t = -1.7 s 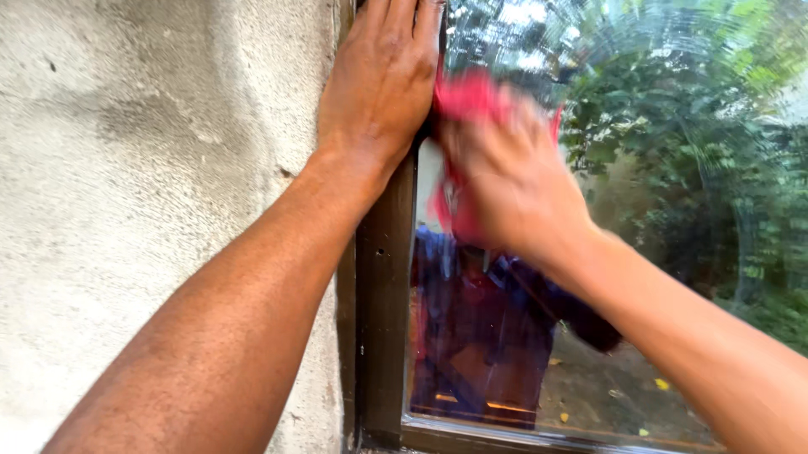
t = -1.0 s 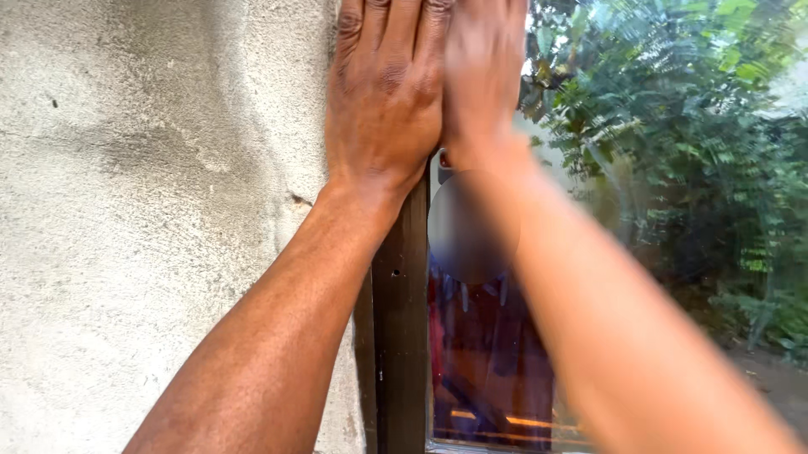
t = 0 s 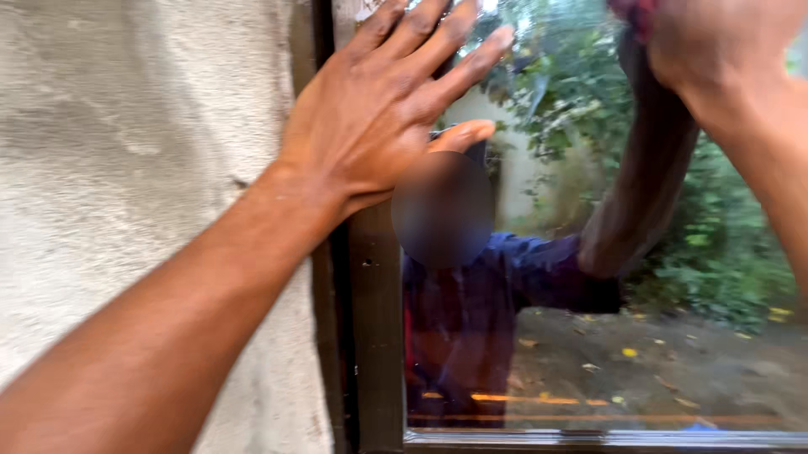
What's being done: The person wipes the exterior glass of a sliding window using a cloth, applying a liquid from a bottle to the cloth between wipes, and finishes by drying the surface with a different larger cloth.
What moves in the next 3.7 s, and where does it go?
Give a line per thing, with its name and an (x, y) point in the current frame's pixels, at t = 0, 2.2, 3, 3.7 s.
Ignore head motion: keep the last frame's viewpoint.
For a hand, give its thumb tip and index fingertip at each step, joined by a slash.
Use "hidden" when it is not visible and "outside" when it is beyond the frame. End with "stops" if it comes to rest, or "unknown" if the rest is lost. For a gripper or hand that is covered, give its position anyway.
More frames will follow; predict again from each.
red cloth: (634, 15) outside (805, 5) outside
left hand: (492, 126)/(504, 25) outside outside (726, 9)/outside
right hand: (693, 28)/(701, 32) outside outside (771, 115)/(794, 46)

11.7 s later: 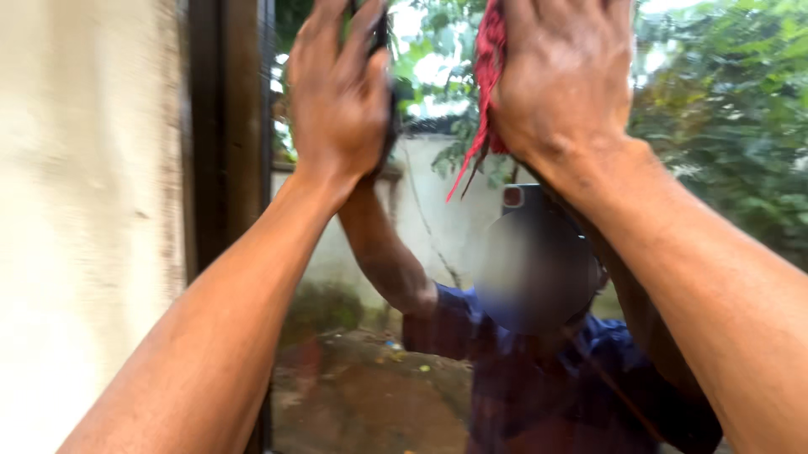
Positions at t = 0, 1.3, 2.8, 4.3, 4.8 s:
red cloth: (492, 69) hidden (788, 314) outside outside
left hand: (381, 52)/outside (214, 104)/(209, 62) (385, 215)/(384, 156) (754, 439)/(745, 379) outside/(568, 422)

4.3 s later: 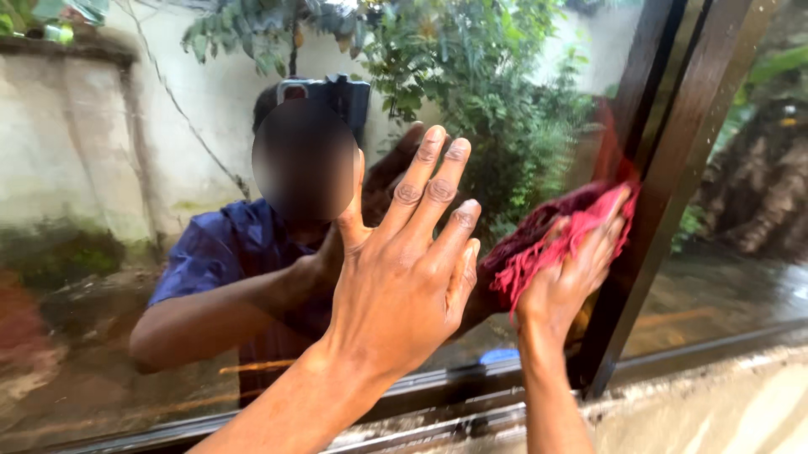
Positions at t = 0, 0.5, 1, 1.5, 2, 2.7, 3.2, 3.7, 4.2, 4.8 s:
red cloth: (562, 240) (535, 311) (343, 362) (453, 347) (471, 350) (618, 392) (655, 222) (374, 292) (359, 192) outside
left hand: (469, 244)/(467, 209) (367, 285)/(360, 266) (301, 295)/(297, 281) (308, 342)/(309, 324) (461, 345)/(458, 326) (598, 364)/(595, 343) (593, 299)/(601, 260) (528, 269)/(539, 229) (200, 39)/outside outside
right hand: (562, 221)/(619, 205) (514, 292)/(564, 295) (316, 404)/(342, 347) (454, 348)/(443, 342) (450, 379)/(450, 370) (543, 372)/(551, 346) (618, 239)/(641, 188) (377, 317)/(369, 269) unknown

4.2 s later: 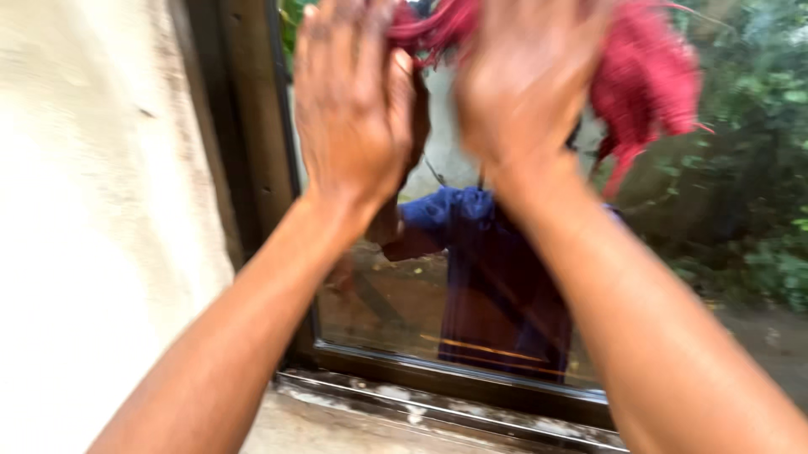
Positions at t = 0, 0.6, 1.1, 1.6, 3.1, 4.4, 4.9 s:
red cloth: (521, 180) (508, 1) (371, 166) hidden (512, 212) (686, 47) (786, 384)
left hand: (405, 57)/outside (281, 21)/outside (236, 30)/outside (254, 50)/(250, 1) (361, 206)/(351, 131) (692, 182)/(686, 100) outside

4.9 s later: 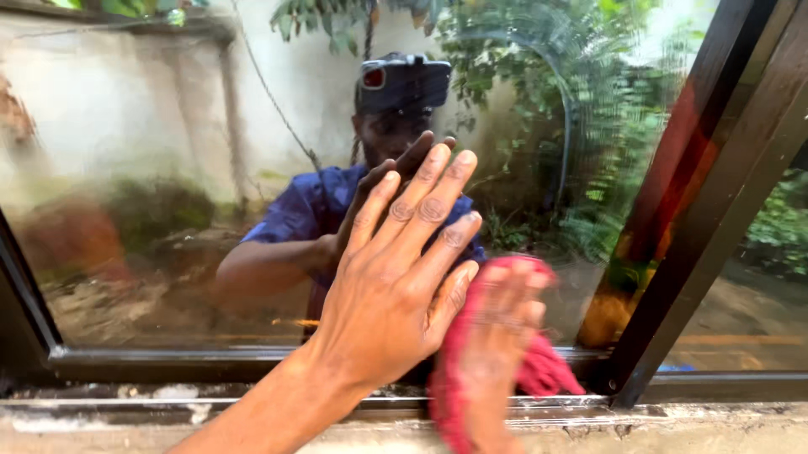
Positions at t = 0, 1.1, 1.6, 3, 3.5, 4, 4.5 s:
red cloth: (505, 347) (447, 408) (585, 418) outside outside outside outside
left hand: (470, 265)/(473, 222) (377, 423)/(378, 402) outside outside outside outside outside
right hand: (472, 325)/(503, 270) outside/(350, 451) (589, 451)/(566, 406) unknown

